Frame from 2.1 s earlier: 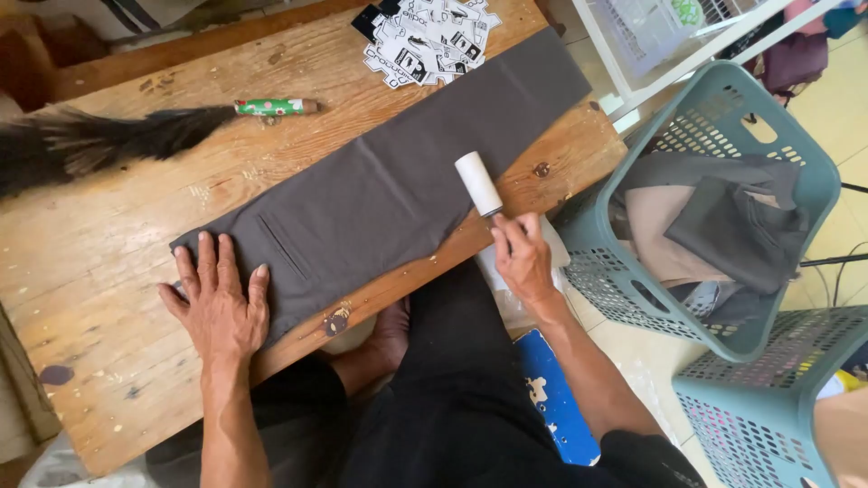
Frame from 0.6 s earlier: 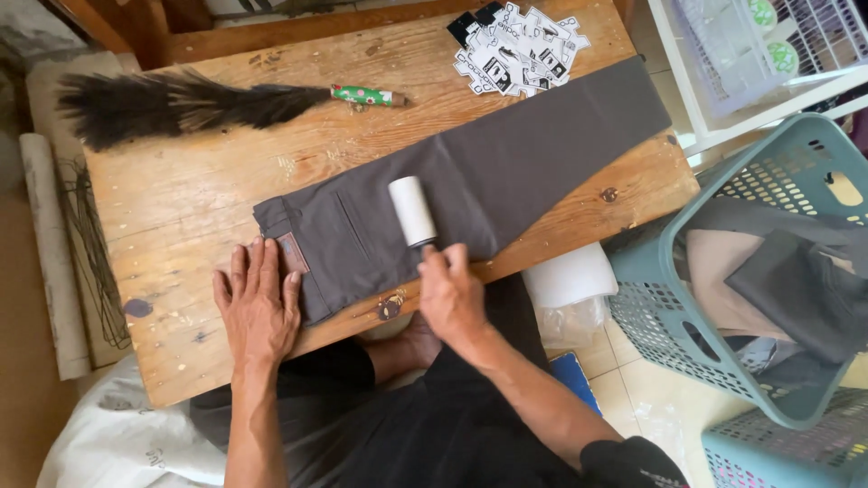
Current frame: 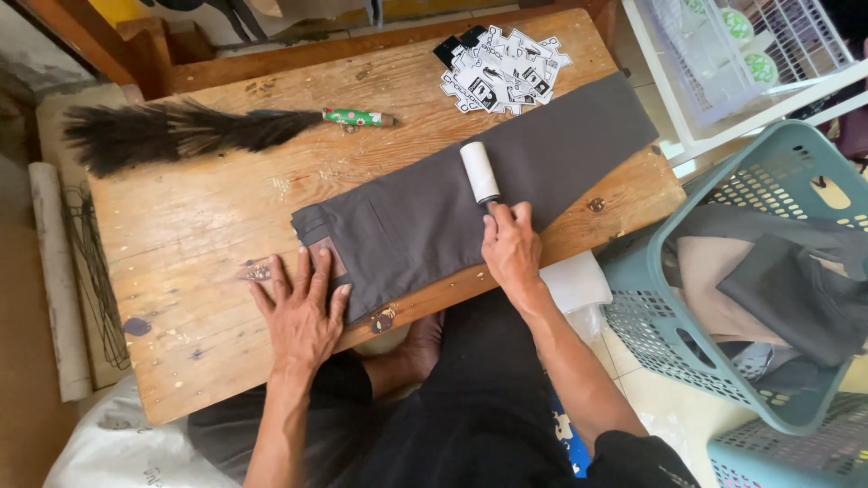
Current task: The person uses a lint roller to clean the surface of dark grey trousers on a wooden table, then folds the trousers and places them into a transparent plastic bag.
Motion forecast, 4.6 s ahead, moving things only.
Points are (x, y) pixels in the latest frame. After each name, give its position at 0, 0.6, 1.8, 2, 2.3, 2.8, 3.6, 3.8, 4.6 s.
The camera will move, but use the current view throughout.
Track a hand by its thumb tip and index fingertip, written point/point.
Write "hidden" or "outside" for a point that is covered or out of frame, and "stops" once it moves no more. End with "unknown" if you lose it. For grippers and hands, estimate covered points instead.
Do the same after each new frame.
white lint roller: (481, 180) (371, 210) (365, 271) (437, 240) (397, 287) (407, 281) (363, 261) (336, 238) (338, 274)
left hand: (346, 288)/(328, 251) (347, 296)/(324, 256) (344, 295)/(323, 258) (345, 297)/(324, 258) (344, 296)/(324, 257) (344, 297)/(322, 258) (349, 314)/(256, 308) stops
right hand: (487, 219)/(490, 208) (384, 253)/(385, 239) (385, 317)/(384, 300) (447, 283)/(447, 268) (421, 331)/(418, 317) (428, 322)/(426, 310) (405, 284)/(400, 273) (377, 248)/(375, 242) (382, 276)/(379, 273)

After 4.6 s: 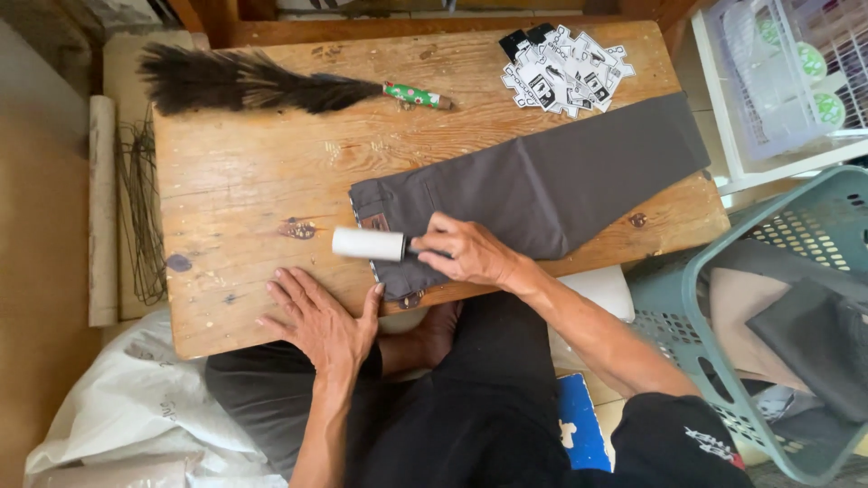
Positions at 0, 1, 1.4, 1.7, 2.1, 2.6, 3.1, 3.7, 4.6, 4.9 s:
white lint roller: (378, 245) (423, 252) (416, 260) (405, 234) (402, 238) (455, 276) (474, 281) (540, 209) (647, 159) (638, 159)
dark grey trousers: (529, 194) (526, 203) (533, 200) (531, 198) (532, 195) (533, 191) (518, 201) (453, 221) (313, 235) (318, 245)
left hand: (379, 288)/(293, 268) (340, 308)/(293, 283) (410, 307)/(394, 272) (410, 308)/(396, 276) (407, 306)/(391, 274) (404, 304)/(386, 271) (360, 305)/(353, 269) (351, 257)/(315, 220) (341, 257)/(318, 216) (472, 264)/(460, 226)
right hand: (420, 254)/(418, 251) (454, 286)/(450, 273) (443, 298)/(443, 287) (431, 268)/(433, 257) (423, 278)/(423, 265) (472, 322)/(478, 301) (494, 320)/(499, 304) (536, 252)/(551, 244) (624, 199)/(638, 202) (621, 200)/(634, 200)

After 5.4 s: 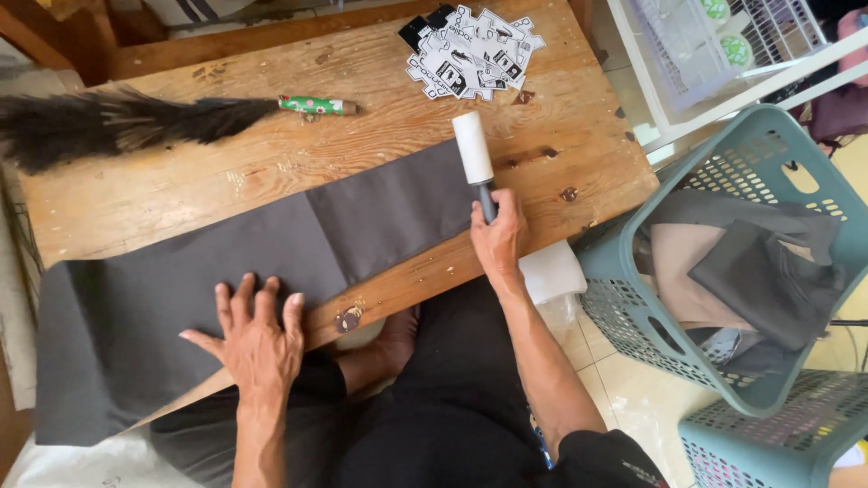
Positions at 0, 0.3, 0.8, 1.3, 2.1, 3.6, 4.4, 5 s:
white lint roller: (475, 157) (508, 152) (496, 147) (475, 151) (466, 144) (421, 173) (440, 166) (407, 180)
dark grey trousers: (203, 291) (208, 302) (211, 298) (207, 296) (204, 293) (208, 290) (222, 290) (232, 288)
left hand: (296, 299)/(275, 284) (364, 266)/(337, 238) (386, 266)/(372, 242) (386, 266)/(370, 241) (387, 269)/(364, 242) (299, 278)/(312, 285) (244, 306)/(153, 280) (319, 268)/(279, 232)
right hand: (478, 203)/(490, 200) (486, 204)/(493, 196) (473, 197)/(492, 201) (467, 204)/(485, 203) (466, 198)/(476, 202) (433, 208)/(444, 184) (448, 206)/(464, 183) (402, 231)/(422, 214)

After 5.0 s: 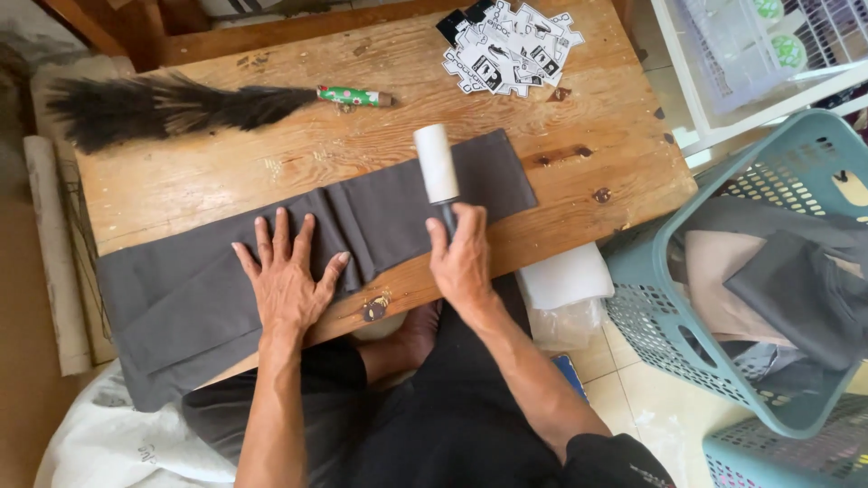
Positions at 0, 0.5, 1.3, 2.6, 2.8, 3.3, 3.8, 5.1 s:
white lint roller: (438, 172) (402, 188) (379, 229) (460, 208) (372, 236) (552, 153) (561, 135) (495, 157)
dark grey trousers: (264, 271) (263, 263) (265, 264) (264, 270) (262, 267) (265, 264) (284, 266) (320, 241)
left hand: (347, 256)/(310, 219) (347, 254)/(310, 219) (347, 256)/(310, 219) (340, 257)/(311, 219) (340, 254)/(309, 218) (340, 255)/(311, 218) (387, 237)/(356, 201) (451, 200)/(447, 195)
right hand: (430, 223)/(451, 207) (415, 227)/(417, 216) (403, 274)/(398, 259) (472, 256)/(474, 250) (400, 275)/(397, 266) (522, 197)/(548, 199) (562, 188)/(572, 176) (503, 198)/(506, 192)

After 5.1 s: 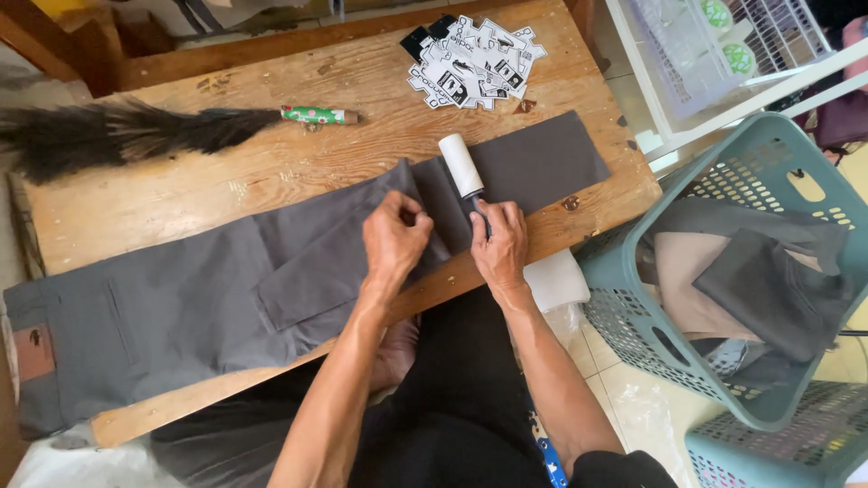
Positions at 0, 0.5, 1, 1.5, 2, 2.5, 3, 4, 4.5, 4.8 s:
white lint roller: (464, 174) (465, 175) (384, 208) (381, 200) (311, 277) (406, 226) (494, 217) (331, 327) (491, 200) (405, 209)
left hand: (423, 218)/(418, 213) (129, 341)/(123, 338) (278, 283)/(241, 247) (286, 285)/(245, 251) (276, 283)/(244, 253) (275, 283)/(243, 253) (275, 283)/(244, 252) (271, 283)/(241, 250) (273, 282)/(243, 250) (285, 281)/(254, 249)
right hand: (474, 214)/(476, 207) (477, 214)/(478, 205) (404, 254)/(395, 240) (395, 247)/(394, 229) (339, 321)/(332, 305) (420, 273)/(420, 279) (494, 258)/(499, 263) (362, 364)/(368, 357) (477, 251)/(490, 245) (419, 246)/(430, 236)

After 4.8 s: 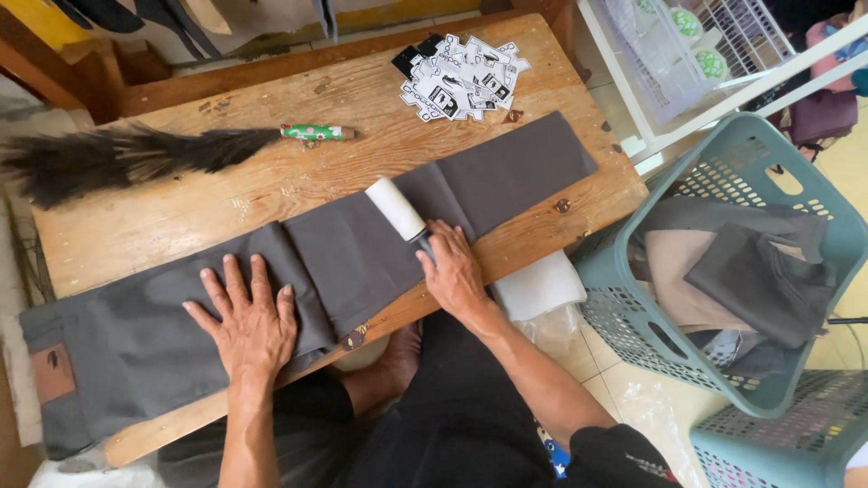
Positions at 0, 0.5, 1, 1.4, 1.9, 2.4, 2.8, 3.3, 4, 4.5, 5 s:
white lint roller: (401, 217) (495, 163) (458, 181) (458, 182) (447, 186) (413, 185) (401, 191) (396, 255) (501, 239) (508, 226) (481, 214)
dark grey trousers: (301, 279) (384, 246) (385, 244) (383, 242) (385, 246) (382, 245) (379, 246) (374, 247) (373, 250) (375, 248) (381, 243)
left hand: (288, 291)/(256, 262) (378, 245)/(348, 218) (406, 240)/(387, 221) (312, 272)/(303, 258) (311, 294)/(306, 269) (319, 290)/(305, 272) (333, 296)/(303, 271) stops
right hand: (417, 252)/(427, 241) (495, 206)/(507, 198) (466, 221)/(475, 207) (468, 221)/(475, 208) (456, 226)/(461, 217) (423, 224)/(424, 212) (410, 233)/(411, 221) (414, 300)/(414, 285) (506, 279)/(508, 268) (513, 264)/(515, 256) (490, 254)/(491, 246)

